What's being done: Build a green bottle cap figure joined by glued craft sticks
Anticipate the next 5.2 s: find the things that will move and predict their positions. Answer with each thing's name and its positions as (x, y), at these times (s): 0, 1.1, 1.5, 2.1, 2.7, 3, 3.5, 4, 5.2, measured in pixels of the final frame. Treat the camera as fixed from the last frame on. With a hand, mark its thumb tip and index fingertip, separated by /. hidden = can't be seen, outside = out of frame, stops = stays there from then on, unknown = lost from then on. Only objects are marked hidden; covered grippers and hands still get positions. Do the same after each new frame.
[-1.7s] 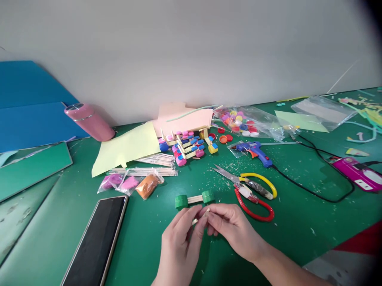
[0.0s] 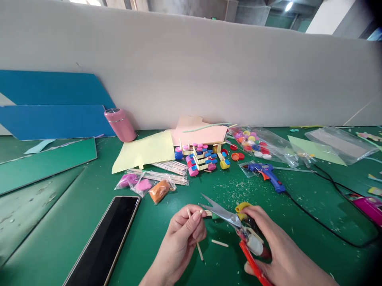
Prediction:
red and yellow scissors: (244, 230) (240, 240) (242, 242) (244, 249) (247, 246) (248, 247) (250, 250) (248, 249) (252, 253)
long wooden stick: (196, 236) (195, 231) (195, 231) (196, 233) (199, 237) (200, 240) (202, 247) stops
short wooden stick piece: (201, 212) hidden hidden hidden (208, 221) (209, 223) (208, 226) (211, 228) (211, 229)
left hand: (200, 211)/(206, 218) (204, 215)/(207, 219) (205, 218)/(208, 228) (208, 222)/(208, 237) (207, 217)/(213, 226) (206, 220)/(214, 226) (208, 223)/(216, 235) (208, 221)/(216, 237) (210, 224)/(218, 240)
right hand: (250, 256)/(242, 213) (248, 268)/(235, 221) (247, 269)/(238, 239) (239, 270)/(245, 254) (248, 266)/(246, 250) (246, 264)/(248, 249) (247, 270)/(247, 252) (240, 266)/(250, 256) (249, 274)/(248, 256)

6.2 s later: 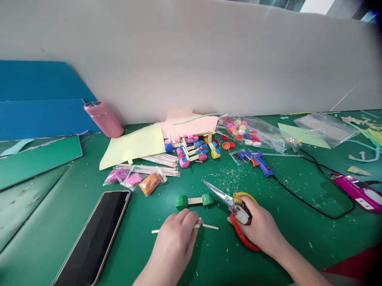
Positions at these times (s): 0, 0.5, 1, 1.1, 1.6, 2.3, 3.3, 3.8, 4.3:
red and yellow scissors: (237, 209) (238, 211) (240, 217) (237, 220) (231, 228) (231, 233) (230, 231) (231, 233) (234, 220)
long wooden stick: (164, 230) (179, 218) (191, 199) (189, 200) (187, 209) (170, 215) (185, 208) (169, 219) (186, 207)
left hand: (197, 222)/(200, 228) (188, 219)/(188, 205) (195, 200)/(204, 197) (192, 202)/(201, 197) (188, 215)/(198, 207) (186, 215)/(197, 210) (188, 214)/(196, 213) (186, 217)/(195, 214) (189, 211)/(197, 205)
right hand: (232, 215)/(233, 205) (233, 217)/(233, 204) (233, 232)/(233, 215) (234, 236)/(231, 216) (230, 244)/(226, 221) (224, 251)/(229, 230) (225, 246)/(230, 233) (222, 250)/(230, 237) (223, 232)/(230, 226)

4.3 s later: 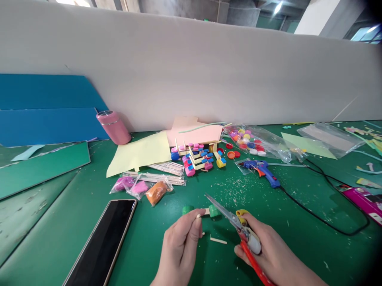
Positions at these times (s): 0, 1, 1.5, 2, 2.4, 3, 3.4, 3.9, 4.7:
red and yellow scissors: (245, 233) (241, 245) (242, 246) (247, 246) (252, 250) (258, 232) (258, 245) (259, 216) (264, 218)
long wooden stick: (197, 218) (196, 218) (199, 218) (204, 220) (190, 231) (195, 244) (209, 228) (181, 205) (160, 217)
left hand: (200, 223)/(207, 216) (198, 225)/(206, 231) (200, 226)/(207, 226) (206, 225)/(212, 228) (208, 229)/(214, 236) (212, 231)/(220, 219) (211, 232)/(215, 231) (184, 215)/(188, 209) (177, 206)/(179, 199)
right hand: (234, 246)/(241, 239) (233, 263)/(240, 246) (233, 254)/(240, 248) (241, 262)/(250, 250) (244, 269)/(254, 257) (248, 242)/(256, 238) (252, 264)/(257, 251) (255, 225)/(259, 215) (242, 237)/(236, 233)

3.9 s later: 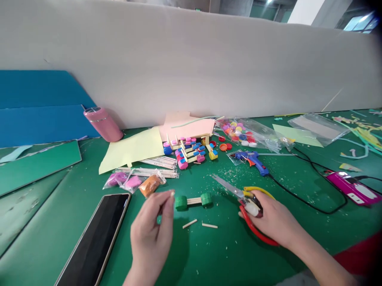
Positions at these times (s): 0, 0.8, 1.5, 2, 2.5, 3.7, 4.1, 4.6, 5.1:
long wooden stick: (169, 195) (152, 208) (152, 210) (175, 199) (193, 231) (196, 229) (196, 230) (198, 231) (202, 228)
short wooden stick piece: (209, 226) (209, 226) (206, 227) (198, 204) (202, 214) (200, 208) (200, 209) (201, 209) (207, 206)
left hand: (173, 204)/(177, 198) (168, 197)/(170, 191) (168, 198)/(170, 192) (179, 202)/(183, 197) (200, 207)/(203, 219) (203, 208)/(204, 221) (203, 210)/(203, 222) (205, 210)/(206, 221) (207, 213)/(212, 216)
right hand: (244, 211)/(247, 202) (230, 222)/(225, 218) (215, 231)/(210, 234) (198, 199)/(200, 201) (200, 206)/(202, 210) (198, 206)/(201, 212) (198, 206)/(200, 213) (198, 207)/(202, 214) (204, 197)/(209, 203)

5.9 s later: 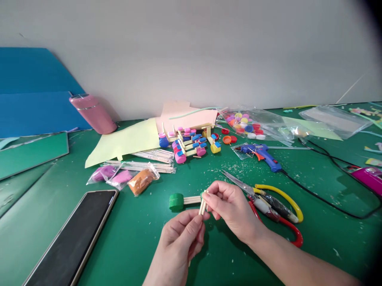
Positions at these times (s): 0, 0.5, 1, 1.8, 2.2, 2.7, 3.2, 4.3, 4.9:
red and yellow scissors: (261, 203) (261, 203) (261, 203) (260, 205) (262, 202) (251, 216) (240, 222) (236, 226) (235, 224)
long wooden stick: (200, 214) (200, 214) (167, 198) (175, 201) (183, 192) (181, 193) (190, 198) (193, 201) (194, 202)
short wooden stick piece: (204, 207) (204, 206) (201, 221) (197, 243) stops
left hand: (205, 214)/(211, 218) (205, 213)/(211, 217) (174, 203)/(177, 196) (177, 208)/(186, 211) (183, 198)/(191, 198) (183, 197)/(191, 201) (190, 205)/(199, 208) (193, 210)/(202, 214) (194, 209)/(201, 219)
right hand: (201, 194)/(207, 203) (201, 194)/(207, 203) (205, 222)/(207, 230) (257, 197)/(254, 188) (271, 209)/(264, 193) (251, 227)/(248, 197) (242, 245)/(238, 198) (236, 234)/(230, 209) (236, 236)/(229, 206)

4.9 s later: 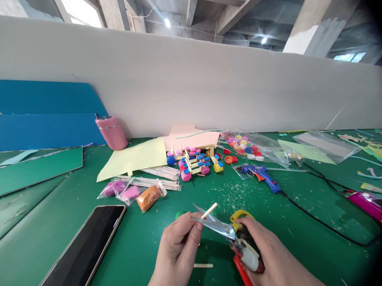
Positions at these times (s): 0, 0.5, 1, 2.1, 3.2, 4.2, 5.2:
red and yellow scissors: (241, 244) (239, 243) (237, 246) (241, 244) (234, 234) (243, 244) (240, 241)
long wooden stick: (203, 217) (202, 216) (200, 214) (200, 214) (195, 209) (202, 212) (201, 211)
left hand: (204, 224)/(210, 234) (200, 224)/(204, 237) (197, 222)/(203, 229) (198, 218)/(197, 231) (194, 213)/(197, 223) (199, 214)/(201, 225) (196, 221)/(196, 236)
right hand: (242, 258)/(234, 225) (242, 259)/(232, 222) (233, 260)/(230, 235) (245, 259)/(241, 250) (235, 248)/(230, 234) (244, 259)/(243, 250) (238, 253)/(234, 240)

